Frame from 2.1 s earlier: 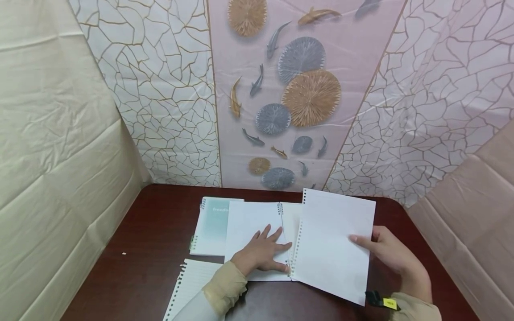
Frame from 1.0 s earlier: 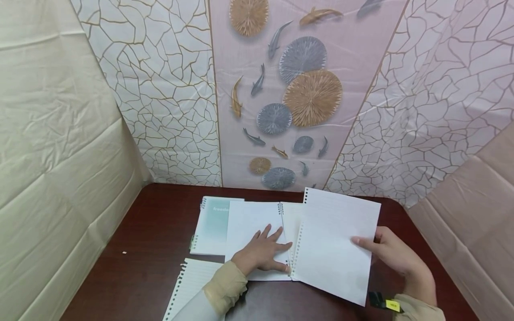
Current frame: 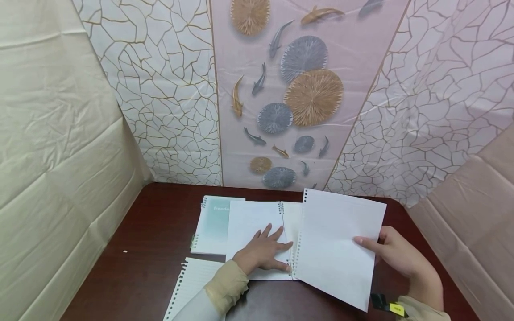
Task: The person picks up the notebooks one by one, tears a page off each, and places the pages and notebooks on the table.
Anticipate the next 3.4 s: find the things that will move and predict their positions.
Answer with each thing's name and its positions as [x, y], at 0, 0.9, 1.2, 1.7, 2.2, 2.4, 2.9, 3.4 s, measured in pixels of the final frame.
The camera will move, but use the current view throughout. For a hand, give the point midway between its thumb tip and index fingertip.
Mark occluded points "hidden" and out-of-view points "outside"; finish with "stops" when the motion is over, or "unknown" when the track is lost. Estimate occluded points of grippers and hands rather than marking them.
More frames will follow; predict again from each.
white hole-punched page: [338, 246] [339, 246] [339, 246] [339, 246] [343, 245] [344, 246] [347, 234] [358, 217]
right hand: [358, 236] [359, 238] [360, 239] [360, 239] [365, 236] [365, 235] [369, 229] [380, 217]

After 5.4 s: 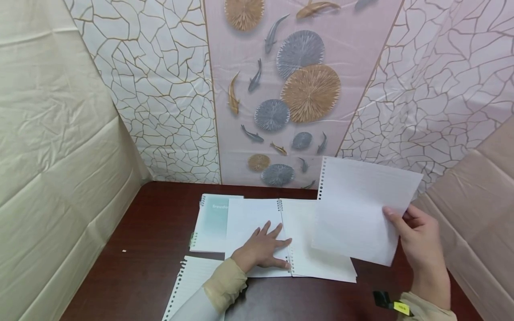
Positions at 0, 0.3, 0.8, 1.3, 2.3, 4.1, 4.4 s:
white hole-punched page: [363, 210] [375, 210] [391, 223] [403, 232] [392, 237] hidden [375, 242]
right hand: [387, 205] [399, 207] [413, 216] [427, 231] [419, 230] unknown

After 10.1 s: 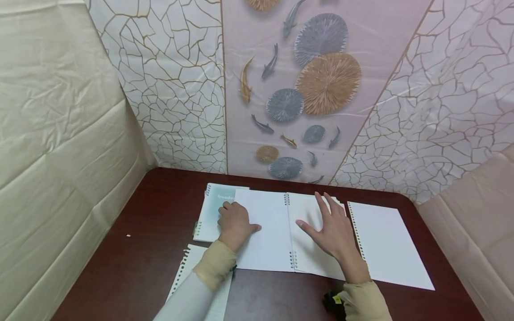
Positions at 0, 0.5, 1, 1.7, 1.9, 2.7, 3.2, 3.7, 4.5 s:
pale pink ring-bound notebook: [291, 231] [291, 231] [291, 230] [291, 230] [291, 229] [291, 228] [293, 227] [300, 227] [301, 229]
left hand: [253, 219] [253, 219] [251, 217] [251, 214] [251, 214] [249, 200] [258, 193] [273, 186] [274, 182]
right hand: [312, 206] [313, 207] [332, 206] [327, 221] [325, 221] [323, 222] unknown

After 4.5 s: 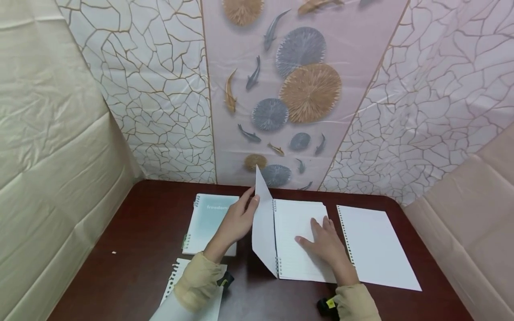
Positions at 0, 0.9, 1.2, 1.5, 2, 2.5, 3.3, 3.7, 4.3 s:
pale pink ring-bound notebook: [289, 235] [296, 236] [298, 236] [299, 236] [306, 233] stops
left hand: [261, 189] [281, 196] [283, 198] [289, 207] [297, 221] [297, 232] [295, 235] [295, 238] [294, 243]
right hand: [310, 227] [314, 217] [309, 210] [312, 205] [322, 204] [321, 204] [322, 205] [325, 207] [329, 212]

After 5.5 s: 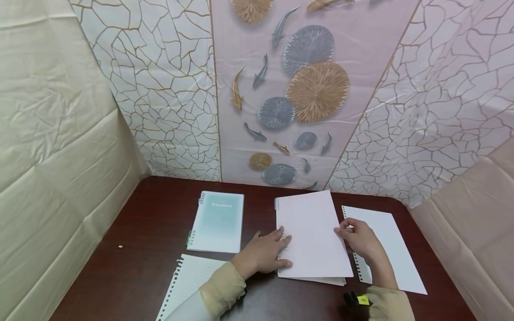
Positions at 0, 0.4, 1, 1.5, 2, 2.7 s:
right hand: [341, 229] [341, 235] [339, 238] stops

